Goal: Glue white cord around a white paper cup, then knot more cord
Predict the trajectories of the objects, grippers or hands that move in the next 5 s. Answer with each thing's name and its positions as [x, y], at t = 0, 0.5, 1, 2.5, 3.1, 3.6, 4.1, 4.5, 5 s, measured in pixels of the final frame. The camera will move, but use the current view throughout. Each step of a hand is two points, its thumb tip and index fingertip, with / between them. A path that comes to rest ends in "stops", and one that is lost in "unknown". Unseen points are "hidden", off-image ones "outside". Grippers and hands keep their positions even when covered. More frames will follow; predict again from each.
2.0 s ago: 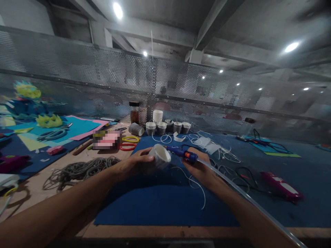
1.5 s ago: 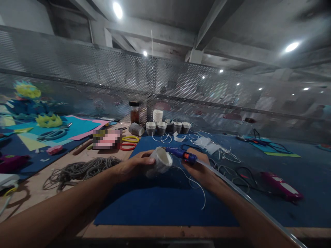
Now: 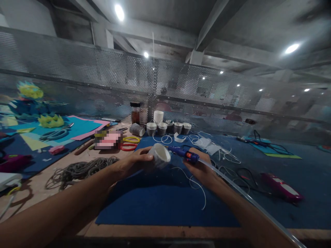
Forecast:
white paper cup: [160, 155] [159, 155] [160, 155] [160, 161] [160, 159] [159, 155] [157, 152] [157, 150] [155, 149]
left hand: [154, 158]/[163, 153] [154, 157]/[164, 152] [154, 158]/[164, 151] [156, 162]/[166, 154] [155, 160]/[166, 151] [154, 157]/[164, 151] [152, 154]/[161, 149] [151, 153]/[159, 147] [150, 151]/[158, 146]

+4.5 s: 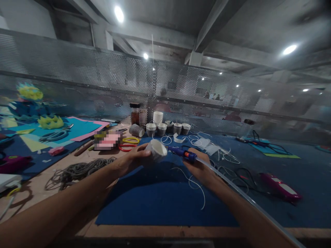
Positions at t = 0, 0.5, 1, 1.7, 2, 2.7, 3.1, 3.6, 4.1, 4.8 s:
white paper cup: [156, 150] [155, 149] [152, 148] [151, 147] [153, 148] [171, 155] [173, 157] [173, 160] [174, 161] [172, 157]
blue hot glue gun: [183, 154] [183, 154] [190, 146] [174, 158] [173, 159] [176, 167] stops
left hand: [151, 153]/[159, 147] [150, 152]/[157, 146] [149, 148]/[155, 143] [148, 146]/[153, 140] [150, 150]/[156, 142] [167, 157]/[175, 146] [171, 160]/[177, 149] [172, 167]/[174, 152] [173, 169]/[174, 153] [171, 167]/[171, 149]
right hand: [185, 159]/[190, 163] [185, 160]/[189, 163] [185, 150]/[186, 155] [178, 166]/[178, 155] [176, 168]/[176, 156] [179, 157]/[177, 155] [183, 148]/[180, 149] [183, 153]/[181, 154] [182, 154]/[181, 155] [183, 152]/[180, 151]

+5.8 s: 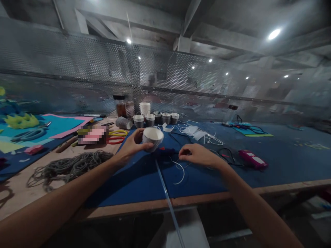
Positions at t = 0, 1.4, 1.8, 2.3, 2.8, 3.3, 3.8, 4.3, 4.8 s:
piece of white cord: [182, 169] [177, 159] [177, 154] [180, 155] [180, 154] [179, 154] [178, 156] [176, 155] [172, 154]
right hand: [181, 157]/[180, 157] [180, 136]/[182, 140] [171, 129]/[175, 131] [177, 130]/[171, 130] [177, 131]/[176, 132] [174, 134]/[173, 134] [177, 132]/[175, 136] [175, 133]/[171, 132] [171, 136]/[167, 135]

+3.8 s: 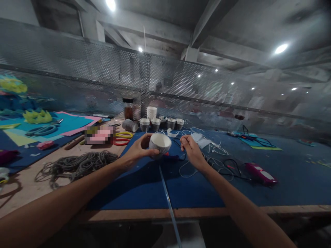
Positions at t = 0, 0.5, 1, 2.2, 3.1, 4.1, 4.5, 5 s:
piece of white cord: [185, 164] [184, 163] [183, 163] [182, 168] stops
right hand: [184, 139]/[181, 142] [182, 139]/[178, 139] [178, 143]/[174, 141] [175, 150]/[170, 148] stops

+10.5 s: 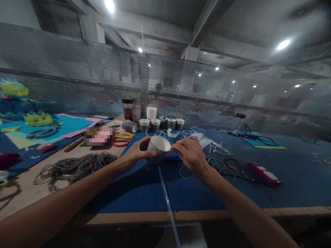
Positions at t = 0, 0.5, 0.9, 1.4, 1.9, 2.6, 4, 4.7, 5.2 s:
white paper cup: [158, 149] [159, 149] [158, 149] [158, 149] [157, 148] [155, 146] [129, 173] stops
blue hot glue gun: [168, 160] [168, 160] [168, 160] [168, 160] [168, 160] [168, 160] [162, 160] [174, 151] [165, 150]
piece of white cord: [181, 169] [181, 170] [181, 169] [181, 170] [181, 170] [183, 168] hidden [182, 180] [182, 180]
left hand: [157, 154]/[159, 141] [157, 154]/[161, 142] [156, 152]/[162, 142] [156, 155]/[161, 143] [156, 154]/[161, 144] [152, 149]/[160, 141] [122, 177]/[133, 162] [119, 167]/[131, 163] [130, 187]/[134, 161]
right hand: [177, 149]/[172, 148] [177, 148]/[174, 146] [176, 148]/[174, 146] [177, 149]/[172, 148] [177, 148]/[173, 146] [174, 141]/[172, 141] [170, 162]/[166, 152] [169, 153]/[166, 156] [159, 154]/[156, 155]

